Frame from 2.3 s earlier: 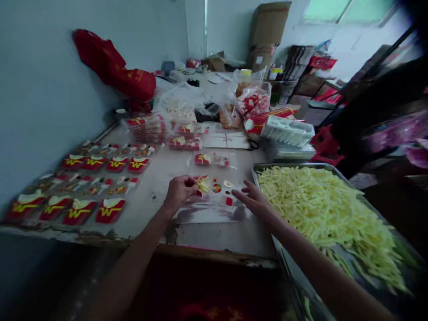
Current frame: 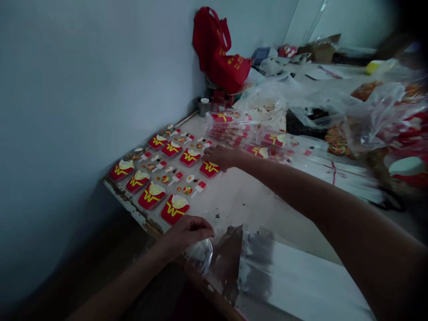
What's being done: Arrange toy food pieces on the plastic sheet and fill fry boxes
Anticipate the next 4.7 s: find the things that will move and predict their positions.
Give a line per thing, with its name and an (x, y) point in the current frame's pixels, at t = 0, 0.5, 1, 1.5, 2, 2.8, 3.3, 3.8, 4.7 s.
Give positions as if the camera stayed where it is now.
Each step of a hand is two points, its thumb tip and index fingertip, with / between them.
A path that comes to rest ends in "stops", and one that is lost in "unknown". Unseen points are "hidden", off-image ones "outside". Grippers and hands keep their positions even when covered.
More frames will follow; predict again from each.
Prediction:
toy food tray with red fry box: (214, 163) (207, 162) (323, 223) (354, 262) (337, 274) (308, 271) (301, 260) (303, 265) (299, 255)
clear plastic bag: (199, 253) (217, 255) (232, 276) (263, 307) (237, 278) (249, 243) (265, 248) (296, 262) (297, 256)
left hand: (214, 234)/(214, 237) (214, 228)/(213, 230) (253, 253)/(237, 244) (304, 301)/(279, 273) (284, 269)/(269, 239) (299, 264)/(303, 240) (279, 253)/(282, 235) (284, 244)/(286, 245) (304, 257)/(304, 254)
right hand: (225, 168)/(202, 162) (215, 176)/(192, 155) (311, 246)/(298, 194) (336, 281)/(343, 231) (332, 297)/(320, 245) (299, 293)/(293, 237) (280, 275)/(298, 236) (312, 320)/(329, 290) (334, 291)/(326, 286)

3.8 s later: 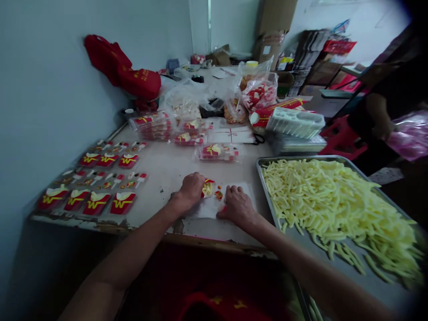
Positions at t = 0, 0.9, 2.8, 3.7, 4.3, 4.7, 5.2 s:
toy food tray with red fry box: (215, 191) (204, 183) (211, 171) stops
toy food tray with red fry box: (126, 195) (126, 195) (132, 197) (203, 155) (212, 206) (217, 202) (237, 156)
clear plastic bag: (213, 192) (204, 185) (211, 171) stops
clear plastic bag: hidden hidden hidden (166, 203) (177, 191) (175, 189) (186, 200)
left hand: (201, 184)/(204, 185) (204, 181)/(205, 181) (196, 201)/(198, 203) (179, 180)/(176, 183) (185, 187)/(184, 184) (181, 175)/(184, 178) (196, 176)/(189, 178)
right hand: (222, 213)/(226, 194) (214, 188)/(217, 190) (148, 196)/(124, 195) (199, 173)/(190, 143) (209, 224)/(197, 197) (215, 221)/(204, 190) (229, 174)/(224, 138)

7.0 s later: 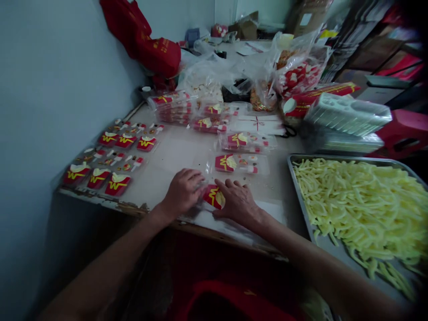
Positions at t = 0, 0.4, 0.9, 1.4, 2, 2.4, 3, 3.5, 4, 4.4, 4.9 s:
toy food tray with red fry box: (227, 200) (223, 197) (217, 191) (197, 174) (244, 139) (243, 160) (250, 158) stops
toy food tray with red fry box: (123, 177) (123, 177) (123, 177) (123, 177) (123, 177) (123, 177) (123, 177) (128, 182) (142, 178) (154, 167) (184, 148)
clear plastic bag: (197, 194) (216, 196) (216, 191) (198, 174) (244, 140) (242, 160) (251, 157) stops
clear plastic bag: hidden hidden hidden hidden hidden hidden hidden (60, 254) (83, 228) (81, 250) (127, 215)
left hand: (206, 187)/(207, 179) (200, 192)/(204, 191) (214, 192)/(214, 192) (225, 190)/(229, 190) (227, 194)/(223, 185) (246, 217)/(244, 193) (216, 193)/(210, 192) (37, 223)/(46, 225) (65, 219)/(79, 218) (80, 215)/(93, 213) (151, 188)/(146, 186)
right hand: (215, 214)/(216, 180) (228, 224)/(233, 191) (223, 211)/(238, 182) (221, 187)/(223, 196) (268, 133)/(274, 135) (267, 154)/(273, 155) (185, 158)/(177, 152) (135, 189)/(107, 184) (144, 192)/(120, 176) (151, 189)/(127, 159) (183, 165)/(161, 133)

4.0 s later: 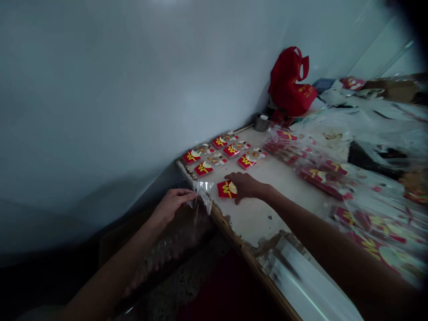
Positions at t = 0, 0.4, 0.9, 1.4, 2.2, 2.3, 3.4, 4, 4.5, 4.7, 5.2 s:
toy food tray with red fry box: (237, 189) (277, 197) (321, 199) (303, 203) (281, 221) (277, 222) (275, 218) (278, 219) (281, 223) (283, 221) (282, 217)
clear plastic bag: (199, 207) (195, 226) (242, 227) (243, 223) (233, 219) (232, 217) (260, 218) (275, 220) (279, 225) (282, 223) (282, 219)
left hand: (198, 194)/(197, 195) (209, 199)/(209, 199) (272, 218)/(261, 209) (270, 211)/(260, 199) (258, 203)/(253, 201) (258, 203)/(255, 201) (261, 215)/(259, 205) (260, 207)/(256, 205) (260, 207)/(256, 205) (265, 211)/(263, 209) (269, 212)/(268, 209)
right hand: (236, 204)/(224, 178) (272, 219)/(260, 177) (311, 216)/(313, 175) (293, 217)/(300, 178) (277, 237)/(265, 202) (276, 237)/(264, 204) (279, 242)/(285, 220) (276, 245)/(281, 224) (276, 247)/(285, 228) (277, 247)/(286, 228) (302, 237)/(300, 226)

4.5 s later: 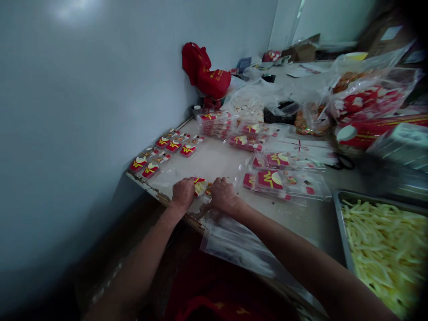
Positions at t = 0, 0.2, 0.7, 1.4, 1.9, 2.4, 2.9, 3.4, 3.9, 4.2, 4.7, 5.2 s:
toy food tray with red fry box: (207, 188) (206, 186) (202, 184) (230, 160) (254, 159) (282, 157) stops
toy food tray with red fry box: (191, 147) (191, 147) (191, 147) (191, 147) (191, 147) (191, 147) (192, 149) (196, 151) (204, 151) (206, 160) (212, 184) (207, 187)
clear plastic bag: (204, 190) (204, 188) (202, 185) (230, 160) (254, 159) (282, 157) stops
clear plastic bag: hidden hidden hidden hidden hidden (195, 184) (184, 187) (174, 195) (179, 198) (179, 201) (156, 213) (173, 194)
left hand: (191, 183)/(192, 183) (192, 184)/(194, 183) (194, 184)/(194, 182) (246, 190)/(247, 185) (270, 225)/(267, 219) (185, 159)/(190, 161) (176, 165)/(174, 168) (179, 171)/(177, 175) (183, 176)/(178, 177) (188, 182)/(184, 180) (188, 180)/(188, 176) (190, 179)/(196, 174)
right hand: (207, 207)/(214, 190) (205, 206)/(212, 190) (210, 190)/(217, 184) (258, 168)/(262, 172) unknown

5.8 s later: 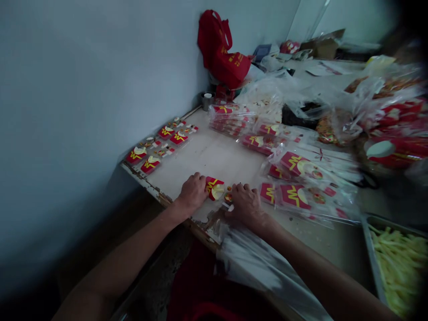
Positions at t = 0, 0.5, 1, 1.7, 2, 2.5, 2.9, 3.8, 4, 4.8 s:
toy food tray with red fry box: (225, 192) (222, 190) (223, 192) (267, 183) (310, 190) (320, 181) stops
toy food tray with red fry box: (183, 135) (183, 135) (183, 135) (183, 135) (183, 135) (183, 135) (183, 135) (206, 140) (221, 143) (239, 170)
clear plastic bag: (211, 193) (220, 192) (223, 194) (267, 183) (310, 190) (320, 181) stops
clear plastic bag: hidden hidden hidden hidden hidden hidden (193, 194) (177, 198) (183, 204) (189, 213)
left hand: (206, 188)/(206, 184) (213, 192)/(214, 190) (213, 186)/(213, 185) (280, 219)/(280, 208) (288, 258)/(285, 230) (280, 239)/(276, 233) (192, 175)/(194, 177) (182, 170)/(176, 173) (193, 175)/(186, 175) (210, 185)/(206, 179)
right hand: (227, 212)/(232, 195) (221, 213)/(231, 185) (246, 215)/(243, 210) (310, 209)/(311, 211) (358, 212)/(370, 213) (382, 202)/(381, 204) (204, 141)/(190, 134) (203, 152)/(197, 133) (220, 157)/(207, 129) (235, 184)/(229, 155)

